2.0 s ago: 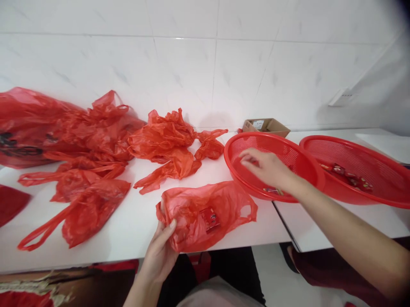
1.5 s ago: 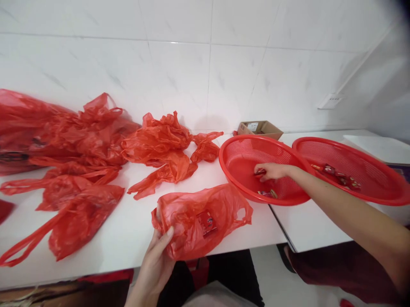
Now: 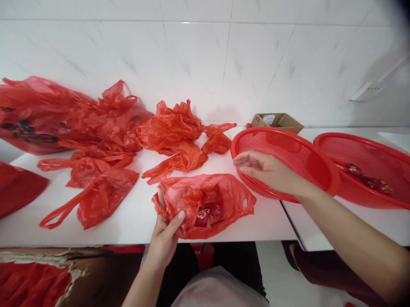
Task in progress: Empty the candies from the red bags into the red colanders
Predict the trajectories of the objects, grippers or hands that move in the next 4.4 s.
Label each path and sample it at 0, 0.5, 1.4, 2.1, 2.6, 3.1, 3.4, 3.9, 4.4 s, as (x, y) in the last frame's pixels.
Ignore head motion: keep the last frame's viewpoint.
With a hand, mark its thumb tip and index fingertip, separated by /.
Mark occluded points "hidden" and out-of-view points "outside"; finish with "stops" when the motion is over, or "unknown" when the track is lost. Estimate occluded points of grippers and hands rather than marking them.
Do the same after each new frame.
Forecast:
red plastic bag of candies: (204, 206) (203, 205) (200, 204) (193, 212) (199, 202) (185, 209) (185, 191) (188, 230) (171, 202)
left hand: (181, 207)/(162, 188) (181, 207)/(166, 190) (184, 210)/(178, 196) (159, 220)/(167, 215) (127, 185)/(134, 179) (85, 140)/(76, 121) (69, 131)/(76, 114) (221, 182)/(218, 170) (189, 158)/(193, 174)

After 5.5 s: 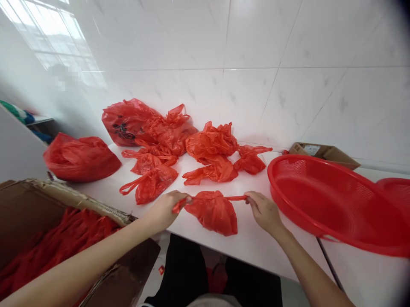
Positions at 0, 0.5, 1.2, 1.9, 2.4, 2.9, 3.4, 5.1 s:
red plastic bag of candies: (215, 212) (215, 211) (226, 211) (235, 211) (232, 209) (233, 210) (226, 210) hidden
left hand: (191, 201)/(197, 205) (188, 201)/(195, 195) unknown
right hand: (249, 200)/(242, 200) (250, 198)/(246, 199) (173, 212)/(165, 201) (120, 237)/(134, 230) (132, 233)/(140, 232) (136, 235)/(143, 234) (135, 248)/(138, 251) (183, 233)/(186, 231)

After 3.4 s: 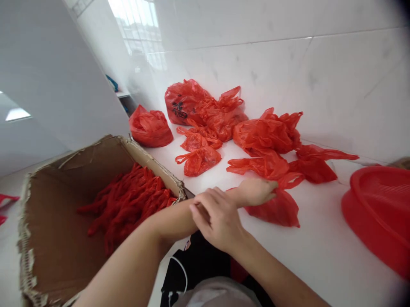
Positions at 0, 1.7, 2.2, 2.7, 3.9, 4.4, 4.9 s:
tied red bag with long handles: (201, 160) (201, 160) (201, 160) (201, 160) (125, 241) (134, 229) (144, 215)
right hand: (197, 207)/(198, 210) (223, 211)/(225, 211) (177, 209)/(176, 204) (176, 213)/(174, 199) (180, 208)/(175, 199) stops

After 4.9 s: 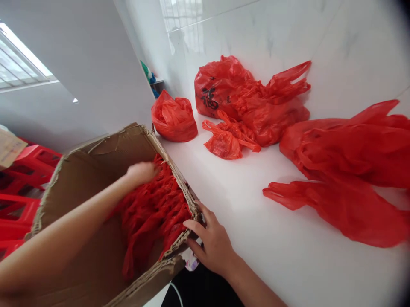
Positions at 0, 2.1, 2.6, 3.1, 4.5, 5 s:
small tied red bag: (240, 133) (240, 133) (240, 133) (235, 135) hidden (132, 263)

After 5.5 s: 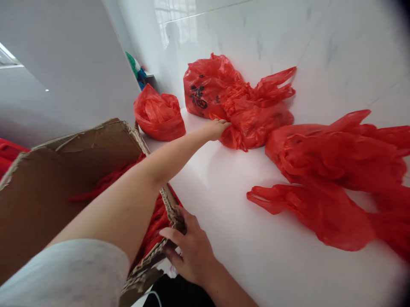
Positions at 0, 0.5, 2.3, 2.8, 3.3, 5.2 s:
small tied red bag: (233, 136) (221, 149) (119, 274) (111, 280) (101, 287) hidden
left hand: (220, 133)/(231, 125) (216, 141)/(219, 134) (145, 254)/(146, 252) unknown
right hand: (166, 251)/(160, 232) (166, 250)/(161, 232) (171, 244)/(162, 231) (169, 245)/(161, 232) (170, 245)/(162, 232) outside

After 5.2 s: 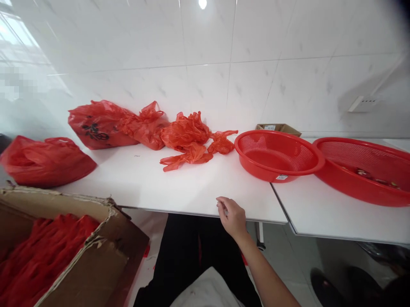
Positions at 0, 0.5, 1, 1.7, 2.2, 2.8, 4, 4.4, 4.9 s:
small crumpled red bag: (221, 144) (221, 144) (218, 140) (219, 144) (219, 170) (218, 174) (195, 183) (195, 175) (202, 182)
flat empty red bag: (191, 156) (191, 156) (190, 153) (188, 152) (203, 146) (215, 139) stops
right hand: (221, 205)/(217, 201) (221, 203)/(216, 202) (216, 152)/(216, 145) (217, 154)/(222, 145) (224, 183)/(218, 182) (236, 170)/(232, 167) (224, 195)/(223, 183) (225, 187)/(213, 176) (218, 204)/(208, 183)

